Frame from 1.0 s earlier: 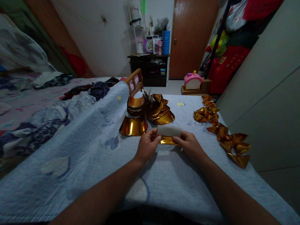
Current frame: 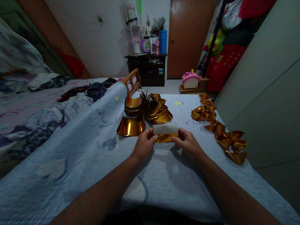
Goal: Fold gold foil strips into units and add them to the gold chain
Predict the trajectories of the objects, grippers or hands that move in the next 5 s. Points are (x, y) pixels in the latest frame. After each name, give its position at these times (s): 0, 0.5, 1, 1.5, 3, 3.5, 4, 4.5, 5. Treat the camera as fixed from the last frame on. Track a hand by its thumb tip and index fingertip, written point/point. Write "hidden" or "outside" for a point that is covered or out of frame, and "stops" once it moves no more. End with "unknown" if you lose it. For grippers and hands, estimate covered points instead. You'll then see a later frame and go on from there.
gold foil sheet with white backing: (165, 133) (166, 133) (166, 133) (167, 135) (166, 144) (165, 144) (166, 144) (168, 144) (168, 144)
left hand: (160, 136)/(160, 132) (160, 136)/(160, 132) (162, 136)/(161, 132) (162, 137)/(162, 133) (160, 144)/(165, 146) (162, 147)/(163, 145) (160, 148)/(163, 145) (159, 147)/(164, 145) (161, 150)/(164, 145)
right hand: (171, 138)/(169, 134) (172, 136)/(170, 134) (172, 135)/(170, 133) (172, 136)/(171, 136) (170, 140)/(168, 143) (164, 144)/(168, 143) (164, 145)/(170, 141) (176, 144)/(180, 136) (181, 142)/(178, 140)

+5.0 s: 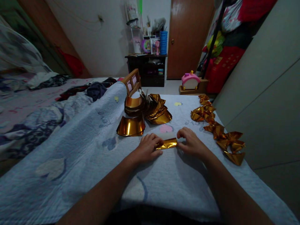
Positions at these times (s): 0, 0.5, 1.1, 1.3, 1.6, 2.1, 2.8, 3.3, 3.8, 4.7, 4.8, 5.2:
gold foil sheet with white backing: (168, 144) (166, 144) (165, 142) (164, 142) (165, 141) (166, 140) (167, 137) (161, 142) (163, 143) stops
left hand: (161, 151)/(163, 145) (162, 150)/(163, 146) (162, 144)/(160, 145) (160, 142)/(158, 143) (163, 145)/(164, 140) (161, 140)/(162, 143) (162, 144)/(165, 132) (160, 145)/(164, 141) (159, 149)/(164, 149) (162, 148)/(162, 150) (163, 149)/(162, 150) (165, 149)/(162, 150)
right hand: (180, 143)/(178, 141) (171, 145)/(170, 145) (168, 142)/(166, 144) (168, 142)/(166, 144) (169, 142)/(167, 144) (174, 142)/(170, 142) (170, 139)/(170, 140) (164, 149)/(163, 147) (166, 151)/(163, 150) (168, 147)/(168, 151) stops

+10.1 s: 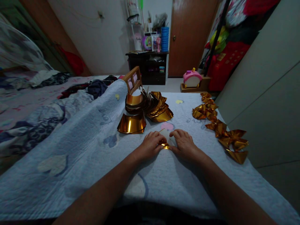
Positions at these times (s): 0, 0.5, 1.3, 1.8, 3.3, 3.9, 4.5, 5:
gold foil sheet with white backing: (166, 142) (167, 141) (165, 138) (167, 132) (171, 142) (167, 143) stops
left hand: (163, 146)/(166, 144) (161, 147)/(165, 137) (163, 147)/(163, 124) (161, 142)/(158, 121) (166, 147)/(168, 148) (165, 147)/(166, 147) (163, 147)/(167, 143) (164, 146)/(165, 146)
right hand: (169, 146)/(169, 136) (173, 142)/(173, 137) (171, 147)/(171, 140) (175, 137)/(174, 128) (177, 137)/(174, 133) (171, 148)/(169, 148) (169, 148)/(168, 146) (168, 149)/(166, 147)

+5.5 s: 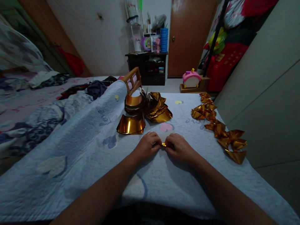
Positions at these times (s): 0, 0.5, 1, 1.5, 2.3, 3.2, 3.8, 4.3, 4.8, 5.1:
right hand: (167, 148)/(167, 149) (165, 146)/(165, 149) (165, 145)/(166, 148) (165, 144)/(166, 147) (166, 144)/(166, 146) (166, 143)/(166, 146) (166, 143)/(166, 144) (166, 143)/(166, 145) (164, 144)/(166, 144) (164, 144)/(164, 140)

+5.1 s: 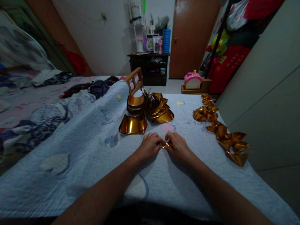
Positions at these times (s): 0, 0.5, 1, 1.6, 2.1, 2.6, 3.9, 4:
left hand: (162, 146)/(165, 146) (162, 146)/(165, 146) (162, 146)/(167, 146) (164, 149)/(167, 147) (167, 151)/(165, 146) (164, 145)/(165, 145) (164, 144)/(166, 136) (164, 144)/(166, 135)
right hand: (166, 144)/(165, 141) (170, 147)/(161, 137) (176, 143)/(172, 139) (178, 142)/(174, 143) (176, 142)/(171, 142) (174, 141)/(173, 142) (173, 140)/(175, 136) (173, 139)/(176, 136)

